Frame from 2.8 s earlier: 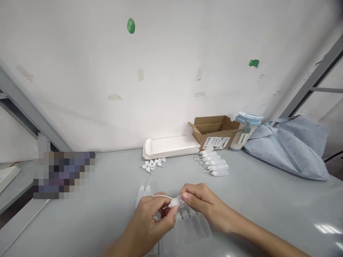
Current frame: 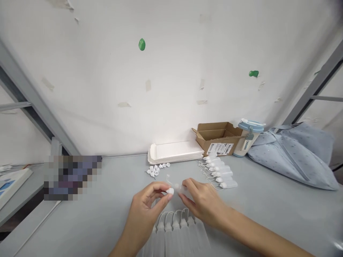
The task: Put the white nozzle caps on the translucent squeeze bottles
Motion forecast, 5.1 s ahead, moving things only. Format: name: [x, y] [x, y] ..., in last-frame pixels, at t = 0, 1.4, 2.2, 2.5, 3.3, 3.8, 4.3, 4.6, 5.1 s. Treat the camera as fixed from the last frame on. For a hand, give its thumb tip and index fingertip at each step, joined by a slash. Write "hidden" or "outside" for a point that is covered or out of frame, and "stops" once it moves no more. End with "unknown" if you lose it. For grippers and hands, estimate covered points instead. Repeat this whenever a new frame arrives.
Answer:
translucent squeeze bottle: [185, 191] [185, 198] [184, 203] [185, 202] [187, 204] [186, 202] [221, 155] stops
white nozzle cap: [170, 191] [175, 197] [176, 203] [176, 202] [177, 206] [178, 204] [213, 154] [212, 157] [211, 156]
left hand: [170, 194]/[169, 192] [177, 201]/[180, 202] [176, 200]/[180, 204] [177, 202]/[178, 222] [175, 208]/[179, 218] [181, 203]/[181, 221] [164, 187]/[165, 191] [161, 185]/[161, 188] [153, 169]/[155, 172]
right hand: [182, 193]/[184, 192] [187, 199]/[185, 198] [185, 206]/[182, 200] [188, 207]/[186, 204] [186, 200]/[187, 207] [184, 200]/[184, 208] [219, 154]/[219, 152] [217, 157]/[214, 155] [219, 154]/[213, 154]

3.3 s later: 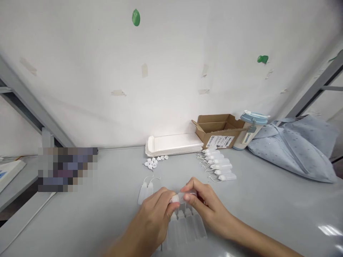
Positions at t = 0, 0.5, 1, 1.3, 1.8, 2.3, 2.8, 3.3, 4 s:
translucent squeeze bottle: [185, 196] [185, 195] [221, 148] [219, 150] [219, 149] [215, 150] stops
white nozzle cap: [175, 198] [176, 197] [213, 147] [211, 149] [211, 149] [208, 150] stops
translucent squeeze bottle: [149, 191] [149, 191] [149, 191] [149, 191] [149, 191] [149, 191] [149, 191] [152, 193] [184, 181]
white nozzle cap: hidden hidden hidden hidden hidden hidden [161, 169] [133, 161] [166, 181]
left hand: [173, 201]/[176, 211] [179, 196]/[178, 214] [162, 180]/[163, 183] [159, 178]/[159, 181] [150, 162]/[152, 165] [154, 167]/[158, 170] [164, 169]/[162, 172] [141, 159]/[135, 162] [168, 182]/[169, 181]
right hand: [184, 193]/[185, 199] [182, 194]/[182, 200] [219, 146]/[219, 145] [217, 149]/[213, 148] [219, 147]/[213, 147] [202, 207]/[200, 216] [182, 195]/[178, 199] [152, 193]/[151, 198] [184, 184]/[185, 188]

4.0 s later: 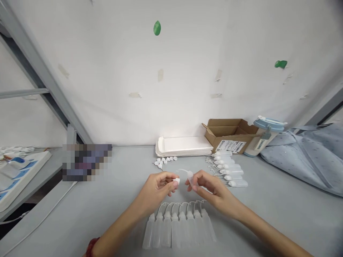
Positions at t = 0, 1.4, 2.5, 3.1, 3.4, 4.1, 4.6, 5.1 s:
translucent squeeze bottle: [194, 182] [198, 194] [195, 190] [196, 190] [216, 159] [231, 157] [232, 157] [228, 156]
white nozzle cap: [177, 181] [186, 190] [186, 191] [186, 191] [206, 158] [222, 157] stops
white nozzle cap: hidden hidden hidden hidden hidden hidden [158, 170] [153, 162]
left hand: [179, 182]/[180, 181] [188, 193]/[192, 197] [186, 195]/[187, 202] [186, 194]/[187, 202] [161, 168]/[166, 169] [160, 168]/[165, 168] [159, 172]/[162, 171] [156, 163]/[154, 161]
right hand: [194, 185]/[195, 189] [195, 183]/[198, 188] [198, 180]/[201, 192] [193, 186]/[195, 195] [213, 159]/[212, 160] [229, 156]/[227, 156] [229, 157]/[228, 155] [163, 198]/[156, 196]

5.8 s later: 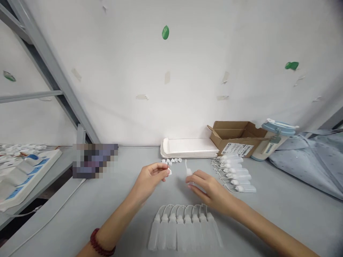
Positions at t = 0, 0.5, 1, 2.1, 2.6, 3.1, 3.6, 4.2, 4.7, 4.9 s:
translucent squeeze bottle: [191, 178] [196, 191] [203, 194] [203, 189] [203, 186] [201, 188] [202, 193] [238, 157] [240, 161] [240, 164]
white nozzle cap: [169, 171] [187, 182] [193, 188] [193, 189] [193, 188] [193, 190] [193, 192] [229, 155] [231, 161] [231, 163]
left hand: [171, 169]/[170, 169] [188, 180]/[187, 179] [192, 188]/[191, 186] [191, 187]/[190, 205] [196, 193]/[196, 204] [191, 196]/[195, 203] [194, 190]/[190, 211] [162, 167]/[164, 165] [166, 170]/[167, 170] [167, 172]/[165, 174]
right hand: [192, 185]/[186, 185] [202, 200]/[199, 206] [204, 191]/[207, 198] [204, 190]/[203, 187] [207, 183]/[200, 189] [204, 185]/[201, 194] [204, 196]/[195, 192] [239, 155]/[233, 154] [243, 163]/[239, 161] [242, 166]/[239, 164]

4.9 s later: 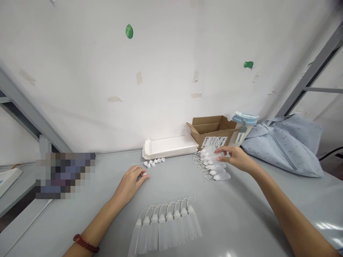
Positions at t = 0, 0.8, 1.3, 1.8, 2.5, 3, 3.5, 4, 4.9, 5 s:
translucent squeeze bottle: [195, 221] [195, 221] [194, 192] [185, 191] [182, 194] [182, 193] [186, 189] [187, 195] [186, 197] [185, 198]
white nozzle cap: [145, 174] [156, 181] [166, 186] [169, 191] [172, 192] [172, 192] [174, 187] [174, 193] [175, 196] [174, 197]
left hand: [148, 173]/[147, 176] [161, 182]/[157, 182] [167, 187]/[169, 187] [170, 191]/[172, 194] [174, 191]/[175, 194] [172, 188]/[171, 200] [162, 177]/[159, 173] [176, 197]/[178, 203] [174, 192]/[174, 213] [176, 194]/[175, 214]
right hand: [217, 157]/[215, 155] [198, 220]/[215, 221] [193, 192]/[207, 200] [179, 195]/[177, 191] [180, 198]/[176, 193] [176, 201]/[175, 194] [182, 193]/[181, 187] [183, 199]/[181, 194] [183, 200]/[181, 196] [184, 198]/[180, 197]

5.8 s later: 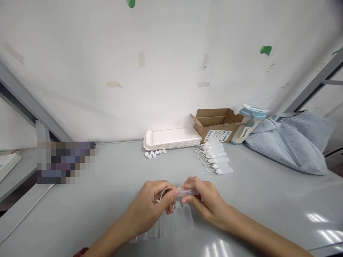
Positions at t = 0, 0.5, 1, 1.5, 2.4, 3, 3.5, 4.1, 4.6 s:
translucent squeeze bottle: [186, 193] [191, 185] [225, 152] [224, 155] [232, 181] [234, 181] stops
white nozzle cap: [177, 193] [180, 185] [216, 153] [216, 157] [225, 181] stops
translucent squeeze bottle: [188, 216] [188, 216] [188, 216] [188, 216] [188, 216] [188, 216] [188, 216] [190, 211] [188, 179]
white nozzle cap: hidden hidden hidden hidden hidden hidden hidden [149, 161] [162, 170]
left hand: [179, 190]/[177, 207] [177, 187]/[178, 198] [166, 174]/[167, 176] [158, 168]/[159, 170] [149, 162]/[155, 155] [149, 162]/[155, 158] [149, 162]/[155, 159] [148, 164]/[155, 164] [164, 170]/[164, 166]
right hand: [185, 195]/[185, 194] [187, 185]/[189, 184] [223, 153]/[222, 152] [220, 156]/[221, 155] [234, 199]/[235, 202] [230, 189]/[232, 195] [218, 201]/[216, 204] [190, 211]/[188, 198] [185, 181]/[180, 175]

